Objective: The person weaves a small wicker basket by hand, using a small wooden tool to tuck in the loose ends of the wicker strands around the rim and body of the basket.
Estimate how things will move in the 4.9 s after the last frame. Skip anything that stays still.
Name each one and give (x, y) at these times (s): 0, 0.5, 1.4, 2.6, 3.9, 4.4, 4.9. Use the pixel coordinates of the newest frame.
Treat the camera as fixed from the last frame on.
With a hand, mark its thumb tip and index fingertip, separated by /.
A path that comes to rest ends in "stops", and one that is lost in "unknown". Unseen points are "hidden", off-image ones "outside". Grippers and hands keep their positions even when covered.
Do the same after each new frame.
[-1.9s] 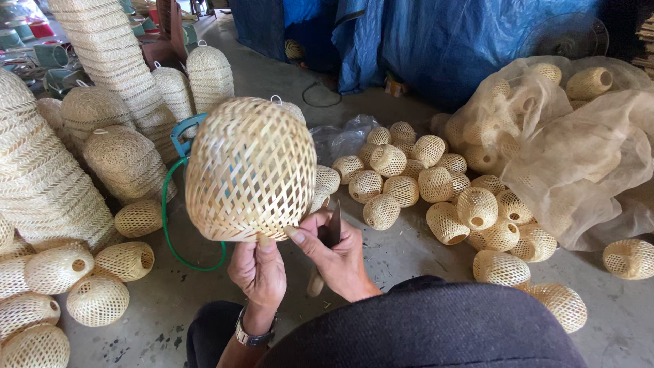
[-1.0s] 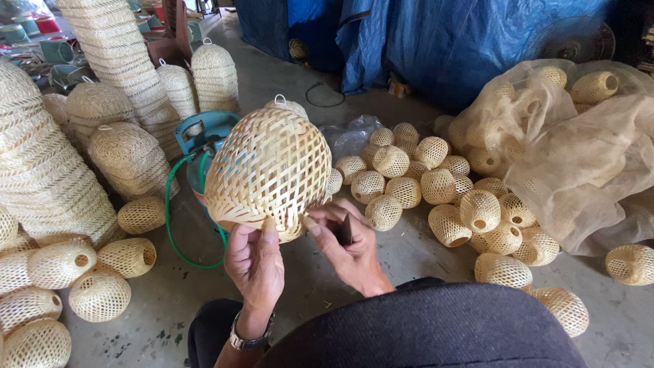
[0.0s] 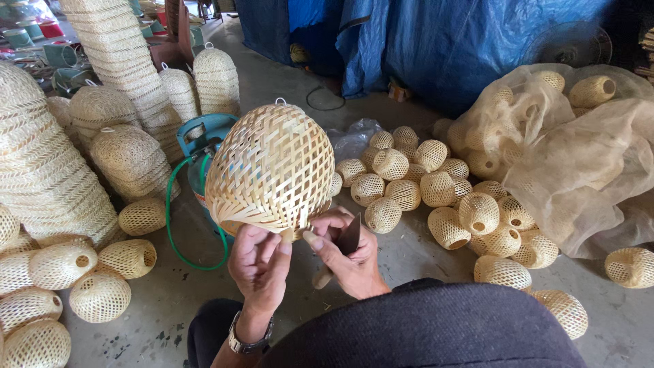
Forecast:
woven wicker basket: (270, 172) (269, 174) (276, 181) (284, 184) (288, 188) (297, 192) (291, 190)
small knife with wooden handle: (338, 252) (335, 253) (374, 233) (361, 243) (355, 248) (359, 260) (370, 238)
left hand: (285, 243)/(272, 223) (274, 233)/(269, 227) (277, 236)/(268, 212) (283, 243)/(275, 218) (281, 242)/(277, 231) (286, 243)/(281, 230) (290, 238)/(287, 226)
right hand: (315, 241)/(313, 230) (310, 246)/(307, 235) (330, 240)/(330, 214) (327, 238)/(328, 218) (322, 240)/(325, 225) (333, 237)/(337, 226) (337, 241)/(332, 219)

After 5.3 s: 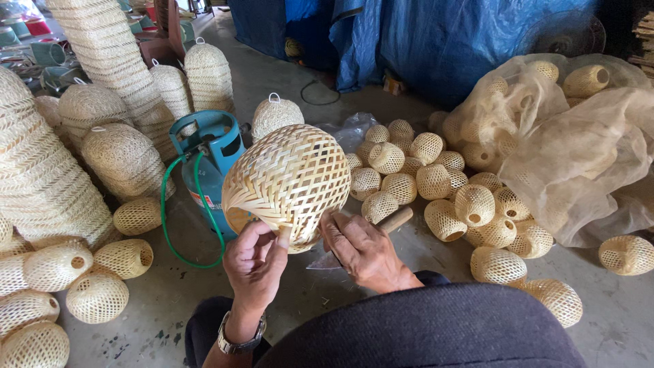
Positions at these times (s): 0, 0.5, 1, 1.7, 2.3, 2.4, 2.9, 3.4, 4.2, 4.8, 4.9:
woven wicker basket: (287, 187) (257, 172) (249, 172) (246, 172) (245, 171) (245, 171) (242, 174) (243, 175) (242, 173) (249, 169) (251, 170)
small knife with wooden handle: (361, 239) (337, 251) (335, 246) (341, 241) (339, 237) (339, 237) (336, 240) (333, 243) (325, 248) (333, 273) (331, 282)
left hand: (287, 237)/(283, 224) (291, 236)/(281, 223) (290, 234)/(281, 222) (289, 236)/(280, 226) (289, 235)/(280, 224) (289, 236)/(280, 223) (289, 237)/(279, 226) (287, 235)/(278, 224) (288, 233)/(280, 225) (272, 242)/(267, 234) (274, 243)/(268, 234)
right hand: (331, 242)/(327, 217) (309, 238)/(314, 229) (306, 234)/(314, 229) (311, 235)/(310, 224) (309, 235)/(309, 220) (310, 235)/(310, 221) (312, 238)/(308, 221) (307, 239)/(305, 221) (305, 246)/(304, 228) (303, 254)/(308, 233) (300, 254)/(306, 236)

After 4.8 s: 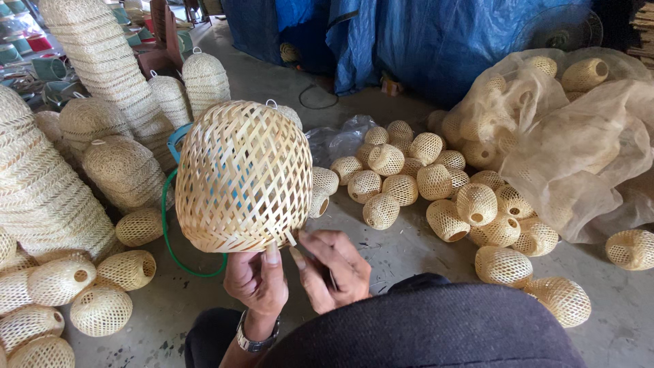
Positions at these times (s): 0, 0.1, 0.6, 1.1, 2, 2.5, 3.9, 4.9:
woven wicker basket: (243, 176) (246, 177) (256, 179) (260, 179) (259, 176) (282, 181) (283, 193) (287, 194)
small knife with wooden handle: (329, 277) (327, 286) (329, 283) (323, 283) (325, 269) (323, 272) (355, 227) (348, 234)
left hand: (269, 248)/(264, 240) (271, 249)/(265, 240) (271, 251)/(267, 242) (277, 251)/(271, 241) (273, 250)/(265, 239) (280, 246)/(268, 226) (279, 244)/(260, 220) (279, 242)/(268, 214)
right hand: (299, 259)/(303, 238) (296, 260)/(301, 241) (297, 259)/(300, 247) (293, 255)/(297, 241) (289, 278)/(291, 239) (289, 271)/(288, 244) (321, 237)/(311, 218) (316, 235)/(314, 217)

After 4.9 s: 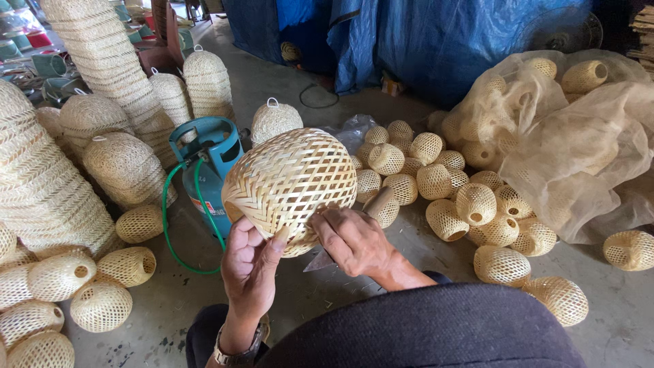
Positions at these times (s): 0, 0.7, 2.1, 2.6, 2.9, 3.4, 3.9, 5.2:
woven wicker basket: (289, 191) (291, 189) (297, 184) (296, 185) (295, 183) (291, 180) (287, 185) (270, 181)
small knife with wooden handle: (349, 231) (349, 230) (349, 234) (349, 235) (334, 241) (336, 234) (353, 217) (338, 254)
left hand: (281, 238)/(269, 211) (281, 235)/(269, 208) (285, 231)/(274, 199) (288, 230)/(278, 199) (285, 231)/(276, 200) (283, 229)/(271, 201) (280, 226)/(273, 194) (279, 237)/(252, 195)
right hand: (318, 232)/(316, 214) (319, 231)/(314, 212) (326, 229)/(323, 211) (325, 234)/(321, 209) (322, 236)/(317, 213) (311, 230)/(315, 214) (323, 229)/(322, 200) (291, 271)/(294, 221)

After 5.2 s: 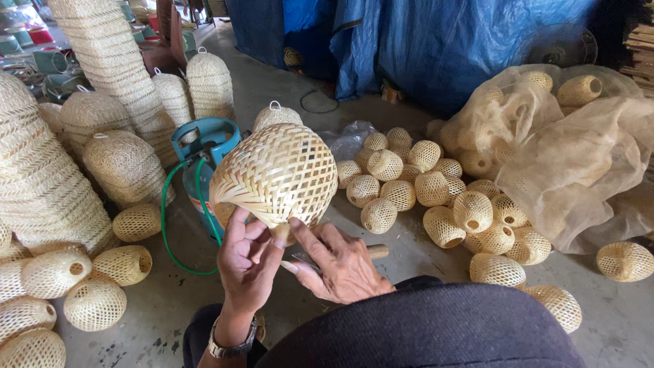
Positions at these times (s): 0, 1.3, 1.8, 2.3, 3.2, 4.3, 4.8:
woven wicker basket: (274, 182) (312, 196) stops
small knife with wooden handle: (339, 256) (381, 219) (381, 222) (377, 223) (378, 226) (381, 225) (375, 224)
left hand: (281, 237)/(256, 195) (284, 230)/(273, 203) (294, 230)/(282, 204) (278, 226)/(280, 202) (298, 240)/(295, 224) (304, 245)/(302, 226) (291, 230)/(289, 217)
right hand: (293, 271)/(296, 222) (375, 195)/(366, 177) (371, 202)/(369, 179) (379, 194)/(370, 182) (389, 211)/(363, 195) (384, 216)/(360, 188) (366, 216)/(362, 190)

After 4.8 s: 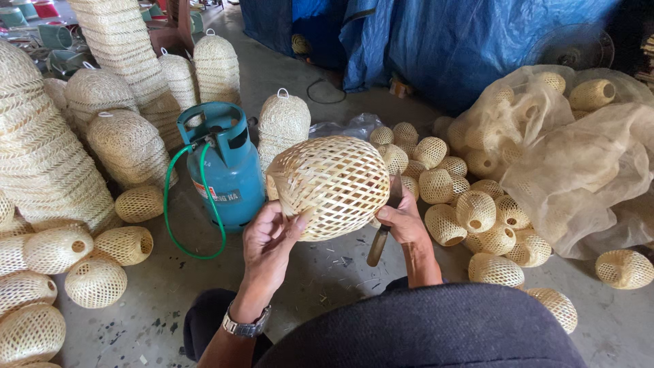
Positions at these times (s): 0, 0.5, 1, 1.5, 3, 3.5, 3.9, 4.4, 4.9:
woven wicker basket: (328, 188) (329, 189) (331, 184) (334, 185) (300, 172) (303, 170) (323, 187) (324, 192) (323, 195)
small knife with wooden handle: (386, 219) (392, 220) (390, 217) (393, 214) (350, 228) (345, 234) (404, 204) (400, 202) (399, 203)
left hand: (303, 220)/(301, 206) (317, 237)/(313, 225) (307, 224)/(305, 206) (302, 216)/(302, 200) (297, 219)/(299, 217) (301, 227)/(295, 205) (298, 231)/(295, 210) (305, 237)/(297, 212) (309, 243)/(299, 209)
right hand: (378, 210)/(374, 183) (386, 217)/(373, 183) (378, 216)/(378, 181) (386, 211)/(380, 173) (318, 232)/(327, 210) (315, 239)/(323, 218) (380, 179)/(384, 149) (378, 189)/(377, 158) (377, 188)/(376, 158)

